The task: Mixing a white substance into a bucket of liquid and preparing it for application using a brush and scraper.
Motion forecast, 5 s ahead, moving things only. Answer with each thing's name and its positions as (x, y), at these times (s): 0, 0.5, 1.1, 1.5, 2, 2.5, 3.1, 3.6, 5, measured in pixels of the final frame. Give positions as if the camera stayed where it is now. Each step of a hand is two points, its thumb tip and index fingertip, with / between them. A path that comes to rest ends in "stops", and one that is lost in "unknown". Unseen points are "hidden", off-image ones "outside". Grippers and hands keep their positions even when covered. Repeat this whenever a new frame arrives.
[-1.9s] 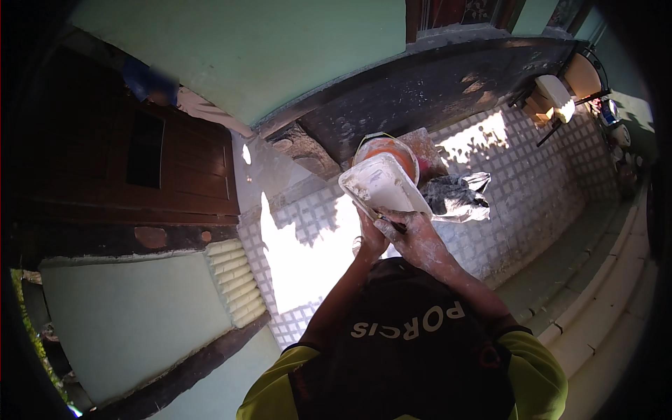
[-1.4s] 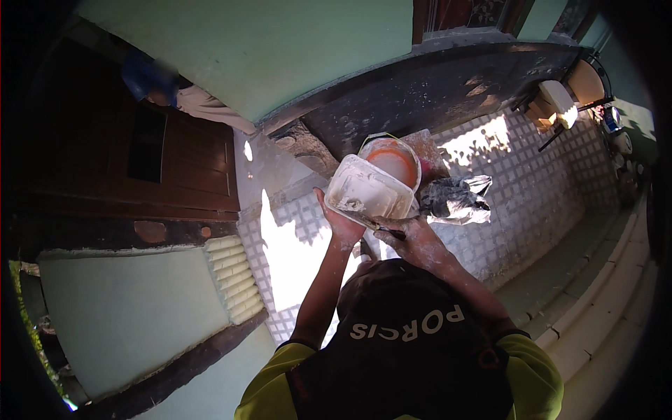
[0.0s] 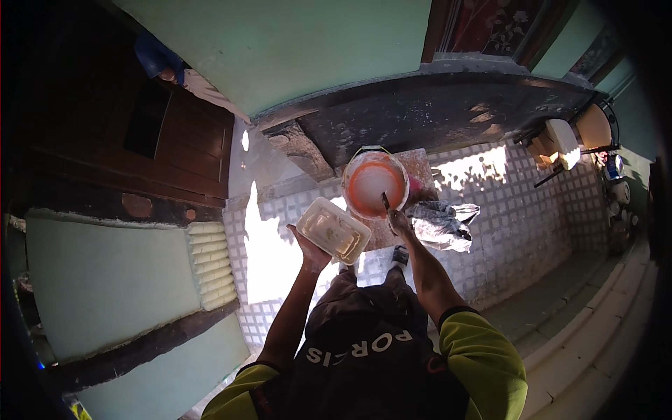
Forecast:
white rectangular plastic tray: (334, 230) (336, 216) (350, 205) (355, 209) (310, 209) (292, 240) (315, 212) (326, 202) (340, 215)
black-handled metal scraper: (388, 208) (393, 211) (381, 228) (380, 226) (371, 204) (373, 202) (375, 197) (358, 222) (347, 217)
left hand: (288, 225)/(320, 210) (289, 218)/(317, 198) (306, 205)/(327, 181) (335, 201)/(345, 178) (264, 209)/(294, 189) (251, 241)/(271, 220) (266, 212)/(298, 192) (275, 208)/(307, 185) (289, 213)/(321, 189)
right hand: (387, 212)/(388, 220) (387, 216)/(385, 210) (390, 242)/(385, 228) (389, 240)/(385, 227) (376, 218)/(376, 205) (375, 209)/(373, 213) (384, 212)/(383, 203) (363, 238)/(361, 223) (360, 244)/(349, 222)

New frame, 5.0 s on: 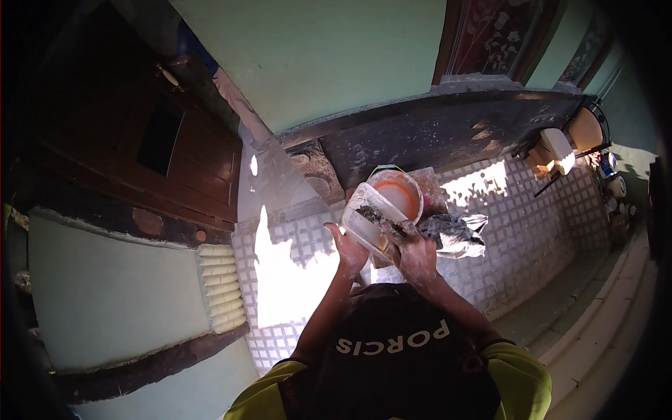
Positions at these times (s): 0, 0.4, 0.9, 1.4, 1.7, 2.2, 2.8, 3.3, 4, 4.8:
white rectangular plastic tray: (374, 222) (373, 225) (376, 224) (359, 229) (353, 230) (346, 227) (352, 229) (357, 233) (356, 226) (369, 232)
black-handled metal scraper: (382, 222) (387, 216) (382, 224) (382, 247) (373, 263) (374, 266) (375, 270) (371, 273) (372, 242) (374, 233)
left hand: (327, 220)/(354, 199) (330, 217)/(352, 194) (335, 200)/(373, 193) (326, 201)/(359, 197) (314, 202)/(347, 193) (298, 214)/(332, 193) (296, 220)/(332, 195) (298, 221)/(334, 194) (301, 225)/(333, 201) (317, 213)/(352, 195)
right hand: (394, 246)/(384, 226) (405, 244)/(389, 224) (399, 247)/(383, 229) (399, 259)/(386, 243) (387, 275)/(379, 259) (386, 276)/(378, 264) (388, 283)/(380, 271) (384, 287)/(375, 270) (382, 264)/(377, 245) (390, 251)/(377, 234)

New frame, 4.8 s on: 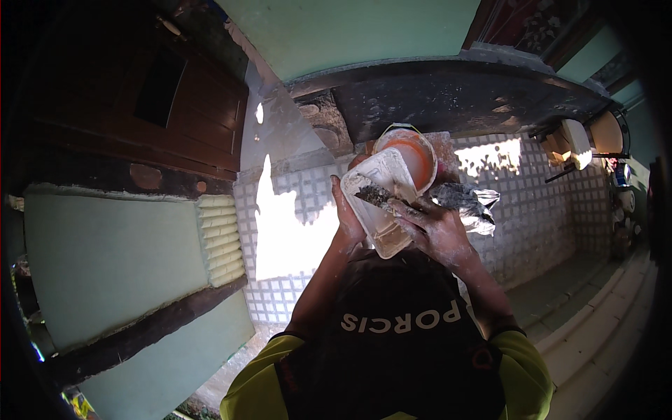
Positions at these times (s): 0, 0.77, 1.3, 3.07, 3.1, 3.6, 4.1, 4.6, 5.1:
white rectangular plastic tray: (382, 201) (340, 191) (314, 226) (368, 189) (369, 190) (364, 192) (388, 201) (389, 202) (375, 194)
black-handled metal scraper: (388, 203) (404, 161) (396, 183) (413, 216) (412, 218) (392, 220) (396, 219) (398, 215) (403, 211)
left hand: (325, 175)/(366, 156) (298, 185)/(325, 167) (286, 223)/(298, 201) (311, 171)/(347, 148) (313, 170)/(351, 149) (303, 175)/(351, 145) (351, 180)/(385, 159) (351, 169)/(387, 161) (338, 168)/(377, 156)
right hand: (404, 225)/(391, 205) (406, 181)/(407, 167) (399, 186)/(398, 193) (442, 222)/(423, 208) (441, 223)/(420, 211) (422, 224)/(392, 215) (423, 227)/(396, 216) (420, 227)/(401, 211) (426, 224)/(406, 210)

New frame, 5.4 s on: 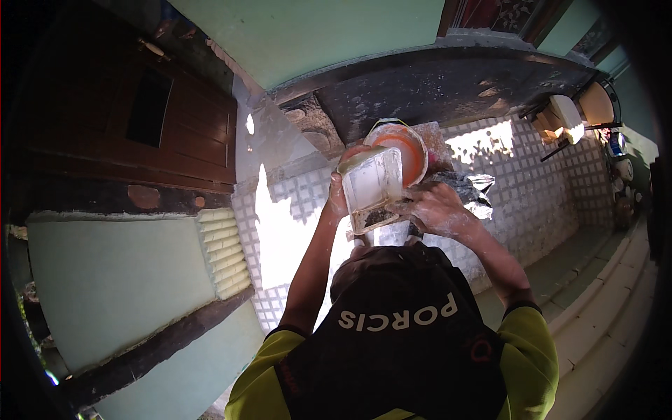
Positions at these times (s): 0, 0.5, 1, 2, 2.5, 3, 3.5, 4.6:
white rectangular plastic tray: (373, 189) (381, 194) (378, 179) (362, 176) (381, 177) (362, 183) (310, 227) (352, 220)
black-handled metal scraper: (391, 210) (391, 183) (383, 193) (393, 169) (396, 162) (404, 145) (407, 102) (401, 180)
left hand: (326, 168)/(362, 145) (327, 175)/(367, 152) (324, 185)/(351, 154) (329, 191)/(326, 157) (337, 187)/(355, 162) (315, 183)/(345, 156) (281, 228)/(301, 203) (320, 205)/(347, 199)
right hand: (416, 216)/(392, 208) (416, 201)/(396, 183) (404, 212)/(386, 190) (409, 199)/(397, 176) (411, 191)/(396, 164) (413, 174)/(411, 150) (411, 121)/(406, 110) (406, 190)/(403, 181)

